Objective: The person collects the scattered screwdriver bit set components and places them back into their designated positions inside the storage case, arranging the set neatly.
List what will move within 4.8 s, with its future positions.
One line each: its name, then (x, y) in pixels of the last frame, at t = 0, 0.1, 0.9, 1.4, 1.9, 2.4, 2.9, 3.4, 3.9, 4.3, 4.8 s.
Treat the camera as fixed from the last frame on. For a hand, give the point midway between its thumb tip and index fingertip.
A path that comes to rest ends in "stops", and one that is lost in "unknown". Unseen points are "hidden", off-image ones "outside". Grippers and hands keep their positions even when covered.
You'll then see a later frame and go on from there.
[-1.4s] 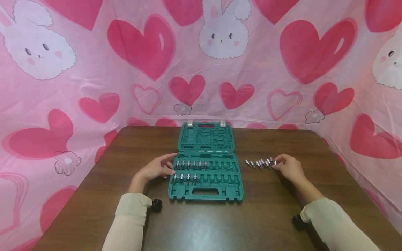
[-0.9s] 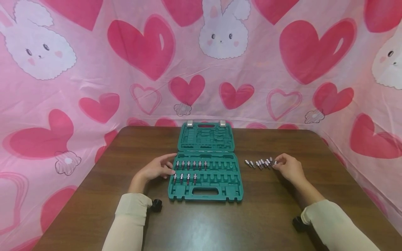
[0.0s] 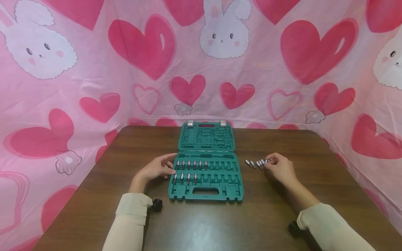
silver socket screwdriver bit: (266, 162) (264, 162) (251, 164) (244, 164) (237, 165) (229, 166) (221, 168) (214, 169) (208, 171) (204, 172) (202, 175)
right hand: (268, 164) (266, 164) (253, 165) (245, 165) (237, 165) (228, 167) (220, 170) (213, 170) (207, 172) (203, 173) (200, 176)

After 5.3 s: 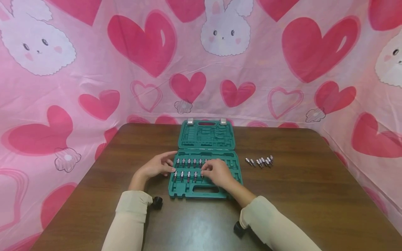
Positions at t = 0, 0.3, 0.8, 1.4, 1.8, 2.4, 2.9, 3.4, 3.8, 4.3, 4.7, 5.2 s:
right hand: (201, 174) (201, 174) (201, 174) (201, 173) (203, 172) (220, 167) (232, 168) (243, 168) (249, 165) (258, 163) (263, 162) (268, 161)

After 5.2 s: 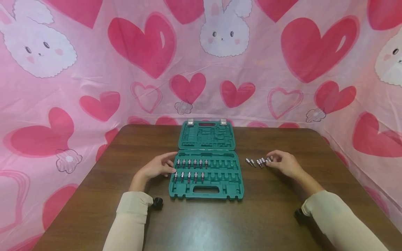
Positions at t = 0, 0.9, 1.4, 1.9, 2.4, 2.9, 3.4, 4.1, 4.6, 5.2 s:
silver socket screwdriver bit: (272, 158) (272, 158) (272, 159) (272, 158) (273, 158) (273, 159) (269, 158) (259, 159) (252, 161) (246, 162)
right hand: (268, 161) (273, 158) (273, 159) (274, 159) (275, 159) (276, 160) (272, 159) (260, 160) (254, 162) (247, 163)

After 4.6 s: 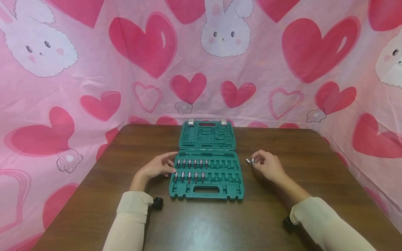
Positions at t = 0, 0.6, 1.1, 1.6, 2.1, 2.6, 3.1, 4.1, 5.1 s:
silver socket screwdriver bit: (252, 161) (247, 163) (239, 164) (232, 165) (224, 167) (216, 168) (211, 170) (209, 174) (209, 175)
right hand: (254, 162) (247, 164) (240, 165) (232, 166) (224, 168) (216, 170) (210, 172) stops

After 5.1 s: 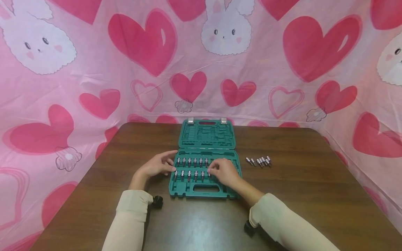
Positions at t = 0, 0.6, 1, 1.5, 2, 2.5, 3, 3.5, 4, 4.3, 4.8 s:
right hand: (208, 172) (208, 173) (208, 172) (209, 171) (218, 165) (229, 159) (236, 158) (245, 154) (250, 156) (254, 155) (259, 156)

